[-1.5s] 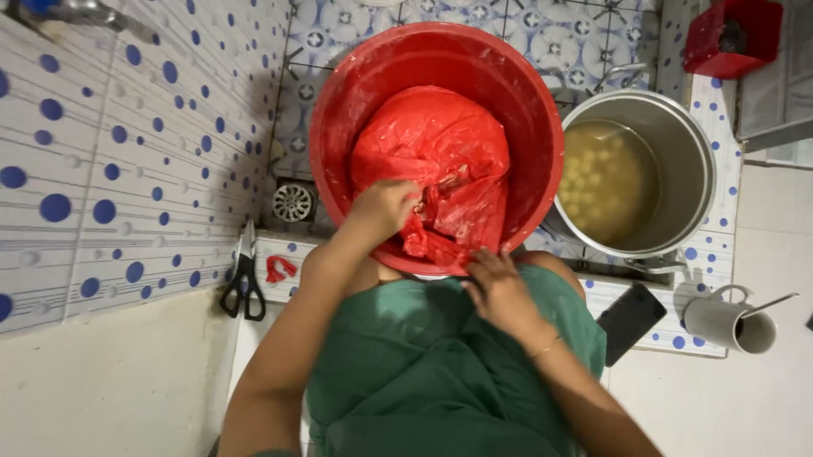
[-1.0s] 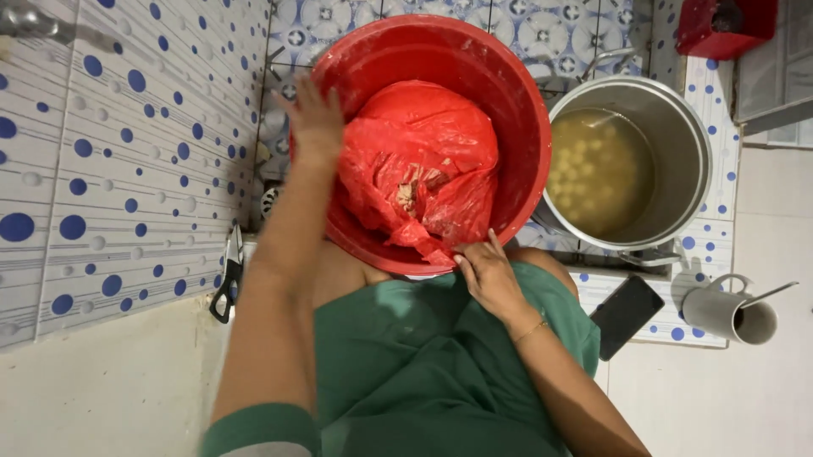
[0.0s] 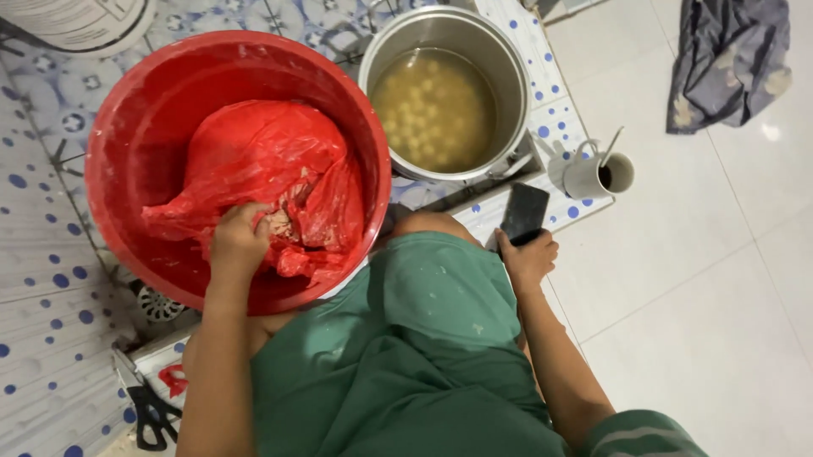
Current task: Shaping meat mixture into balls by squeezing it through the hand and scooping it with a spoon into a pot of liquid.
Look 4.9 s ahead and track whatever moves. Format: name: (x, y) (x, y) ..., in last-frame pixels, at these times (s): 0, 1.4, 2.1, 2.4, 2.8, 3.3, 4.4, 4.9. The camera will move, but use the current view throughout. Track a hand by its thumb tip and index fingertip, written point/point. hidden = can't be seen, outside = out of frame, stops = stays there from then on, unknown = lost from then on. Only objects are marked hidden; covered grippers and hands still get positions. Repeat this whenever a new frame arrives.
red plastic bag: (269, 184) (270, 190) (271, 185) (272, 185) (270, 190) (264, 165) stops
left hand: (269, 222)/(268, 209) (275, 246)/(267, 248) (243, 227)/(244, 232) (179, 206)/(181, 206) (214, 268)/(216, 252) (266, 296)/(270, 276) (321, 255)/(306, 238) (312, 240)/(316, 226)
right hand: (497, 233)/(541, 232) (477, 260)/(466, 244) (479, 254)/(467, 241) (476, 256)/(465, 243) (483, 261)/(473, 249) (494, 267)/(483, 260) (400, 268)/(401, 244) (365, 223)/(359, 215)

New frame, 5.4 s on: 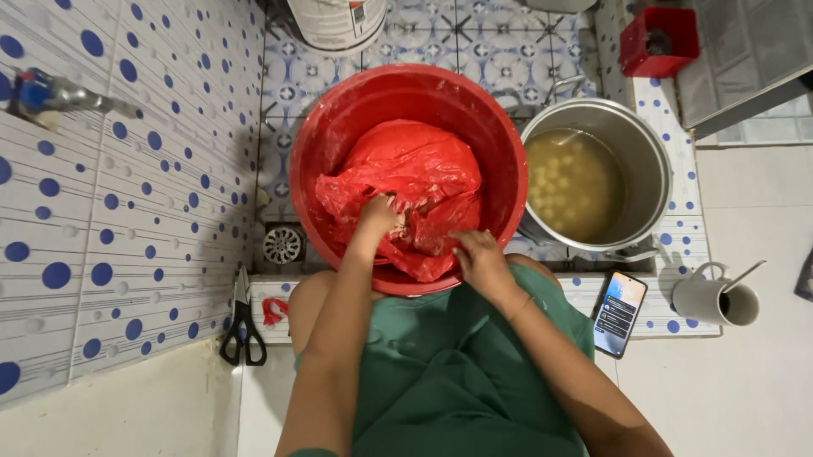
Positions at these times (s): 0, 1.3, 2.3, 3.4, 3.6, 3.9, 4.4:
left hand: (394, 213)/(390, 205) (391, 182)/(384, 188) (398, 166)/(387, 141) (407, 201)/(409, 198) (408, 218)/(414, 213) (414, 226)/(417, 229) (419, 232)/(417, 234)
right hand: (455, 251)/(449, 237) (450, 239)/(443, 234) (435, 197)/(436, 181) (432, 214)/(418, 210) (438, 235)/(431, 241) (470, 258)/(474, 262) (455, 225)/(449, 215)

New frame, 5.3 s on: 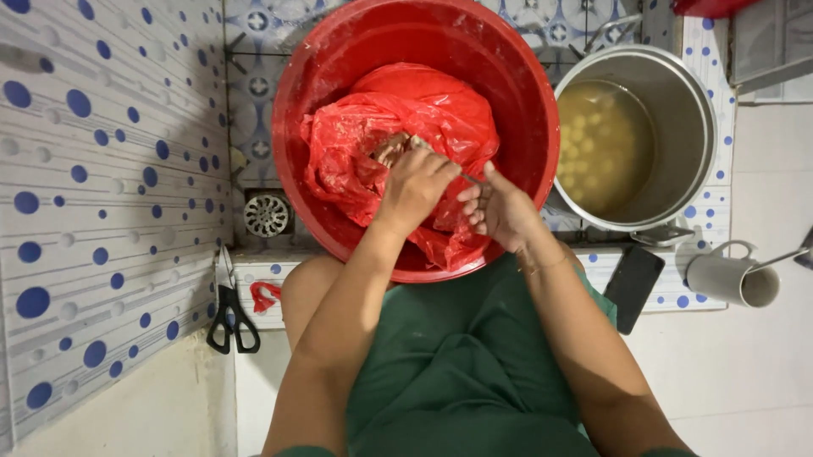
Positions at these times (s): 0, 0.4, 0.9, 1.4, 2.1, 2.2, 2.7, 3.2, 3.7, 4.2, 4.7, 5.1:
red plastic bag: (406, 155) (406, 155) (406, 155) (406, 155) (406, 168) (406, 170) (406, 175) (406, 165) (410, 166) (404, 156) (410, 161) (410, 161)
metal spoon: (465, 175) (460, 160) (446, 183) (468, 178) (479, 173) (480, 173) (477, 173) (480, 169) (479, 170) (483, 167) stops
left hand: (456, 168)/(457, 170) (428, 148)/(423, 129) (431, 152)/(424, 144) (407, 170)/(408, 166) (375, 208)/(374, 209) (374, 214)/(373, 211) (373, 227)/(370, 221) (400, 189)/(391, 188) (387, 135)/(389, 111) (383, 133)/(380, 122) (430, 142)/(419, 141) (410, 146)/(411, 138)
right hand: (488, 165)/(461, 194) (475, 188)/(473, 200) (459, 209)/(453, 196) (488, 206)/(483, 199) (492, 204)/(484, 194) (492, 204)/(484, 195) (490, 204)/(481, 194) (492, 203)/(485, 192) (492, 202)/(484, 190) (495, 202)/(489, 186) stops

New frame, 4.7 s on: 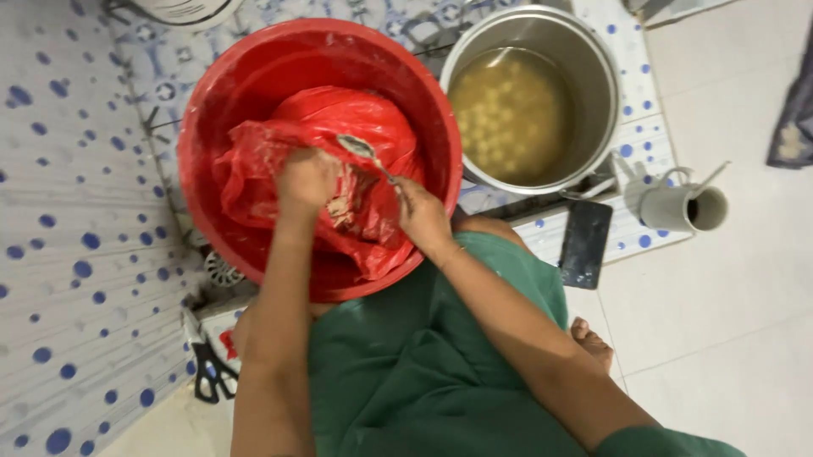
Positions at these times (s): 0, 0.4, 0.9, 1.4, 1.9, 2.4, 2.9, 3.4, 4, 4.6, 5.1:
handful of beige meat mixture: hidden hidden hidden (343, 183) (289, 187) (302, 176) (325, 181) (313, 181) stops
left hand: (328, 158)/(320, 160) (324, 166)/(324, 158) (319, 171)/(317, 178) (358, 194)/(349, 185) (240, 165)/(267, 159) (315, 158)/(301, 151) (348, 176)/(332, 169) (293, 141)/(321, 164) (337, 168)/(320, 165) (293, 152)/(321, 174) (335, 168)/(320, 178)

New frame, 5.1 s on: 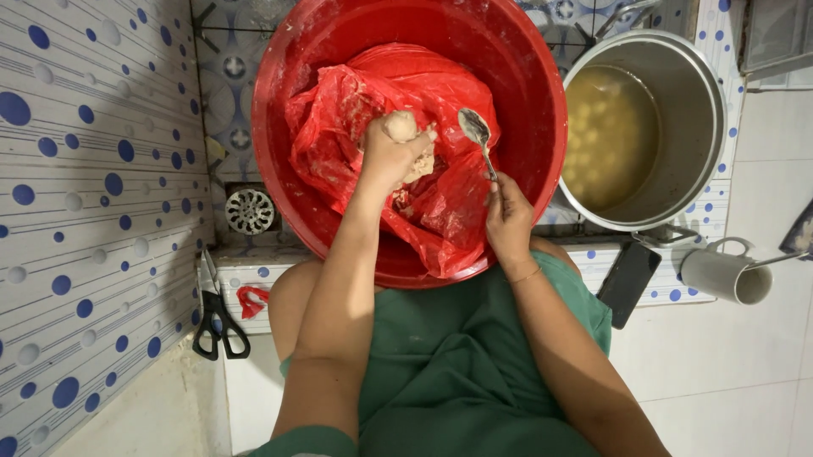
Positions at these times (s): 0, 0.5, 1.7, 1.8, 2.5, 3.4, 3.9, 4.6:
metal spoon: (485, 150) (485, 150) (484, 151) (483, 152) (482, 148) (481, 147) (484, 150) (476, 132)
handful of beige meat mixture: (408, 143) (402, 137) (420, 132) (421, 133) (426, 127) (425, 132) (418, 131) (410, 132)
left hand: (439, 137)/(419, 142) (427, 114)/(422, 118) (454, 133)/(448, 122) (452, 136)/(449, 124) (469, 129)/(463, 122) (468, 134)/(456, 123) (457, 135)/(437, 142) (448, 141)/(436, 130)
right hand: (496, 184)/(485, 173) (497, 185)/(485, 173) (495, 185)/(484, 174) (496, 185)/(484, 174) (496, 184)/(486, 174) (492, 183)/(481, 172) (494, 183)/(483, 172) (506, 166)/(499, 153)

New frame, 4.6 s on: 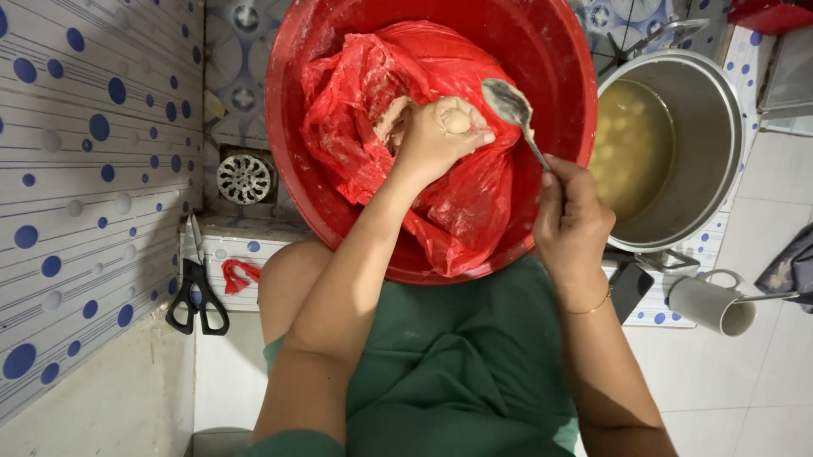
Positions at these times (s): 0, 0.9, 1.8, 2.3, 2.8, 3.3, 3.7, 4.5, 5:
metal spoon: (527, 132) (486, 143) (654, 169) (653, 197) (660, 187) (637, 155) (557, 134) stops
handful of beige meat mixture: (452, 121) (444, 129) (448, 134) (448, 133) (446, 133) (442, 129) (431, 131) (422, 121) (479, 150)
small beige meatball: (455, 119) (452, 119) (645, 141) (644, 179) hidden hidden hidden hidden hidden
left hand: (490, 137)/(480, 123) (470, 134)/(462, 131) (465, 143)/(460, 142) (467, 145)/(460, 145) (463, 142)/(454, 144) (454, 129)/(446, 132) (442, 153)/(434, 121) (431, 168)/(441, 134) (482, 164)/(498, 107)
right hand: (550, 173)/(546, 158) (509, 177)/(501, 167) (672, 201)/(664, 194) (662, 212)/(659, 209) (670, 209)/(667, 208) (646, 193)/(640, 183) (567, 169)/(560, 153) stops

